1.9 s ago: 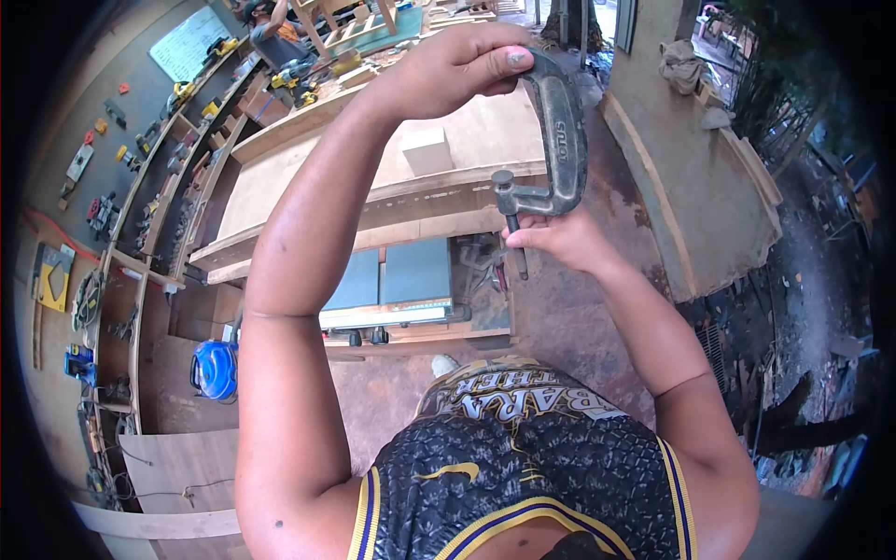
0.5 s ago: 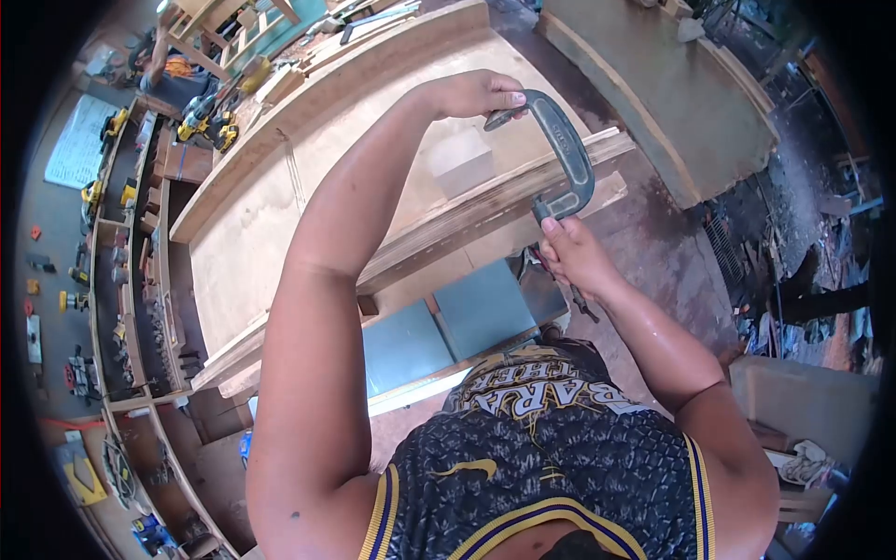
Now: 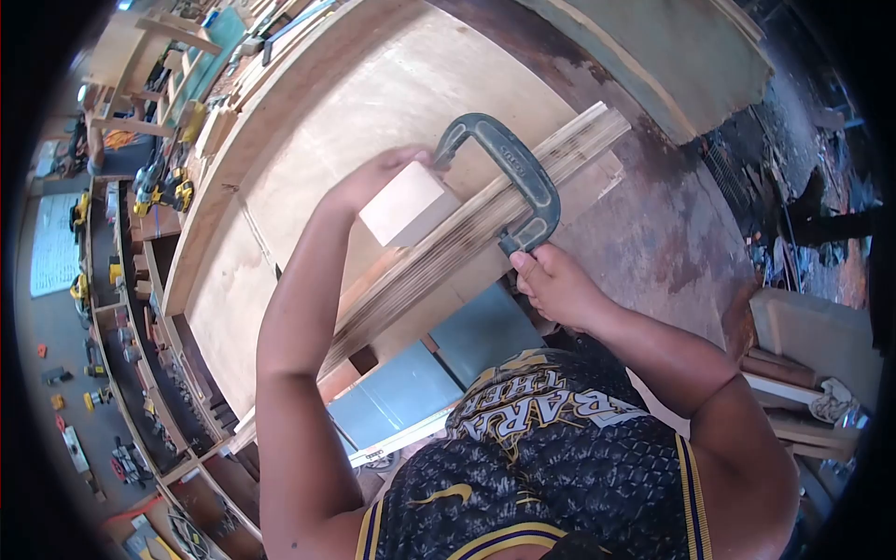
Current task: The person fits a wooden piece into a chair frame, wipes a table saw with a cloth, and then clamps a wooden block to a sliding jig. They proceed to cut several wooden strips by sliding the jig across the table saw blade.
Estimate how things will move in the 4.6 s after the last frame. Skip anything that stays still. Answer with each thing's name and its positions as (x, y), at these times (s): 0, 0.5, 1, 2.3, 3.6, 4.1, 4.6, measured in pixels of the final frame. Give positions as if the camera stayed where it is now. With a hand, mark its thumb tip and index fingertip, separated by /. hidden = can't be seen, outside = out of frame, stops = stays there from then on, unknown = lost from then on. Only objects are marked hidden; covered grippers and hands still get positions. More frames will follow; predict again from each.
metal C-clamp: (526, 175) (501, 202) (503, 195) (503, 203) (512, 217) (510, 249) (510, 228)
square wooden block: (410, 206) (413, 208) (424, 202) (432, 200) (424, 189) stops
left hand: (431, 158)/(446, 167) (408, 195)/(416, 195) (402, 220)/(415, 216) (365, 197)/(384, 191) (423, 179)/(443, 173) unknown
right hand: (515, 255)/(525, 282) (494, 281)/(510, 304) (492, 274)/(511, 308) (490, 277)/(509, 312) (548, 362)/(553, 334) (541, 385)/(558, 347) (565, 346)/(577, 326)

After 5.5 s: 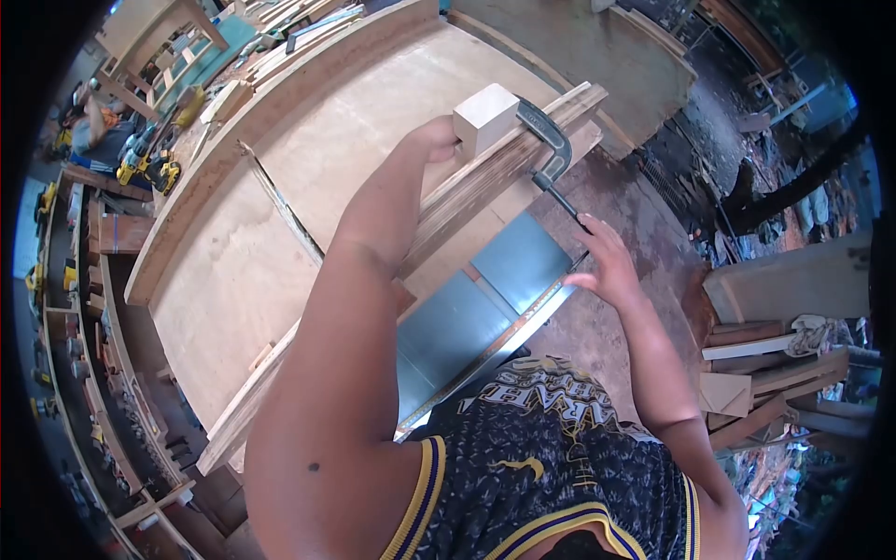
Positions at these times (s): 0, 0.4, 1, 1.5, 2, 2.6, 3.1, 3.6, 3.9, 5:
left hand: (478, 120)/(489, 121) (480, 124)/(490, 125) (479, 133)/(487, 128) stops
right hand: (570, 274)/(583, 228) (590, 243)/(590, 228) (611, 225)/(599, 222) (590, 248)/(593, 227) (600, 259)/(594, 227) (601, 235)/(602, 228) (604, 234)/(585, 236) (601, 231)/(588, 234) (596, 245)/(611, 225) (592, 247)/(610, 221)

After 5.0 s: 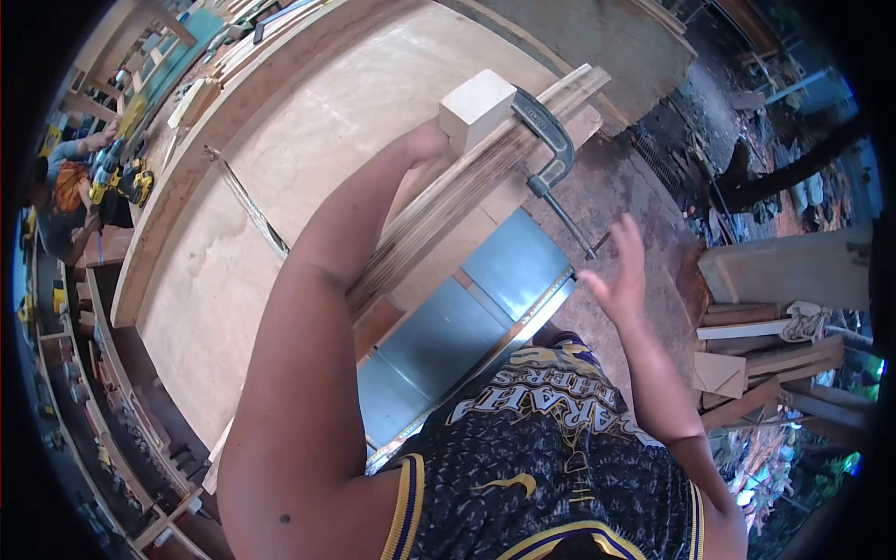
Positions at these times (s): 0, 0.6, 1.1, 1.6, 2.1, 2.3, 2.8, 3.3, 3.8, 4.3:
right hand: (595, 256)/(615, 226) (597, 249)/(597, 235) (599, 236)/(595, 239) (597, 240)/(582, 237) (596, 240)/(587, 242) (593, 245)/(596, 237) (597, 245)/(581, 240) (595, 239)/(580, 236) (592, 240)/(580, 231) (560, 286)/(577, 234)

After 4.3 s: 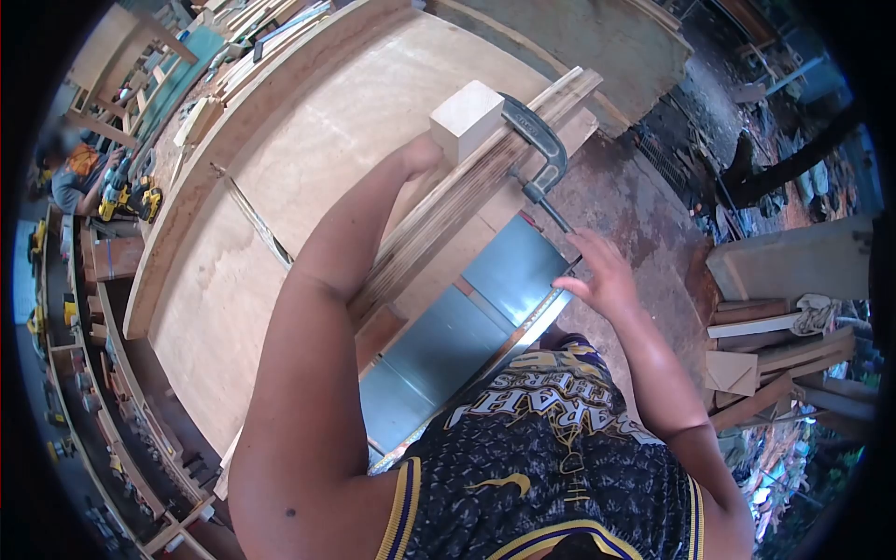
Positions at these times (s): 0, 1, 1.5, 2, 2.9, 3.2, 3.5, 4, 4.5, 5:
square wooden block: (466, 119) (466, 119) (466, 120) (466, 121) (463, 120) (461, 121) (456, 120) (431, 134) (423, 140) (423, 140)
left hand: (460, 137)/(470, 134) (459, 136)/(467, 135) (458, 138)/(469, 134) (458, 145)/(470, 134) (458, 147)/(470, 134) (459, 146)/(470, 135) (461, 138)/(469, 133) (452, 143)/(449, 143) (444, 147)/(437, 146) (438, 148)/(430, 148)
right hand: (558, 290)/(572, 238) (569, 250)/(576, 231) (577, 245)/(584, 223) (568, 268)/(575, 259) (573, 252)/(566, 224) (569, 239)/(563, 232) (571, 239)/(557, 232) (575, 237)/(558, 207) (571, 240)/(551, 218) (575, 236)/(554, 216)

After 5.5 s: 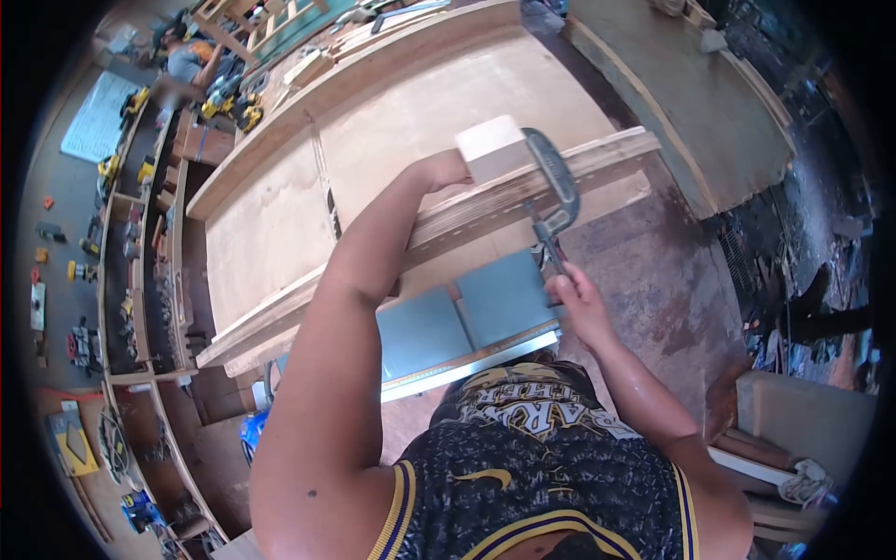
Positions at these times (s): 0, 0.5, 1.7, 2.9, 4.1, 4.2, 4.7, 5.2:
metal C-clamp: (560, 182) (579, 189) (580, 187) (560, 182) (596, 237) stops
square wooden block: (493, 150) (511, 146) (492, 132) stops
plywood sliding saw jig: (381, 175) (381, 175) (381, 175) (381, 175) (334, 188) (333, 184) (349, 225) (361, 246)
wooden strip with pocket holes: hidden (425, 203) hidden hidden (349, 190) (349, 190) (349, 190) (415, 260)
left hand: (487, 170)/(491, 167) (418, 205)/(418, 214) (458, 211)/(446, 162) (458, 245)/(424, 222) (288, 276)/(263, 260) (286, 270)/(263, 254) (303, 339)/(275, 316) (318, 383)/(286, 360)
right hand: (560, 282)/(558, 265) (521, 157)/(518, 128) (573, 286)/(564, 285) (526, 328)/(532, 314) (406, 203)/(393, 176) (405, 195)/(391, 169) (432, 274)/(419, 241) (434, 274)/(429, 253)

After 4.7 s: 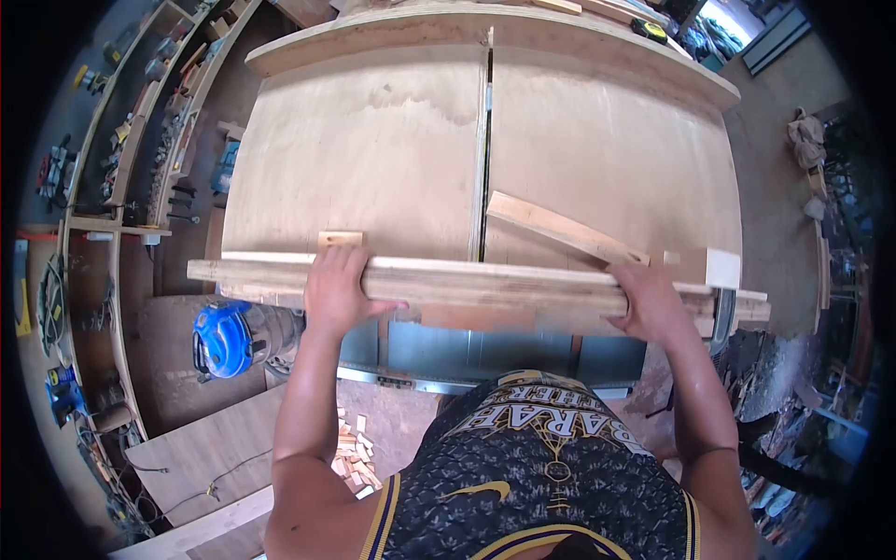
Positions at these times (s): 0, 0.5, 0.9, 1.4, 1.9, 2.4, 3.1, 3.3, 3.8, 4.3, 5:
metal C-clamp: (724, 316) (724, 316) (724, 316) (724, 316) (724, 316) (686, 351) (683, 355) (674, 358) (610, 365) (692, 361) (692, 361)
square wooden block: (718, 269) (718, 269) (718, 269) (696, 313) (704, 327) stops
plywood sliding saw jig: (483, 175) (489, 209) (518, 191) (552, 204) stops
wooden strip with pocket holes: (567, 228) (563, 275) (774, 236) (704, 240) (704, 240) (704, 240) (704, 240) (704, 240) (704, 240) (704, 240) (712, 215)
left hand: (398, 303)/(368, 255) (399, 368)/(367, 326) (414, 339)/(394, 323) (682, 353)/(675, 304) (646, 438)/(641, 418) (654, 425)/(656, 415) (659, 481)/(668, 461) (668, 481)/(675, 460) (649, 471)/(646, 460) (774, 369)/(767, 387) (733, 236)/(728, 238)
right hand: (609, 316)/(614, 276) (593, 306)/(598, 282) (779, 329)/(801, 300) (733, 279)/(740, 266) (723, 416)/(735, 400) (730, 343)/(721, 294) (731, 341)/(702, 316) (733, 342)/(702, 319) (747, 114)/(730, 98) (626, 17)/(621, 13) outside

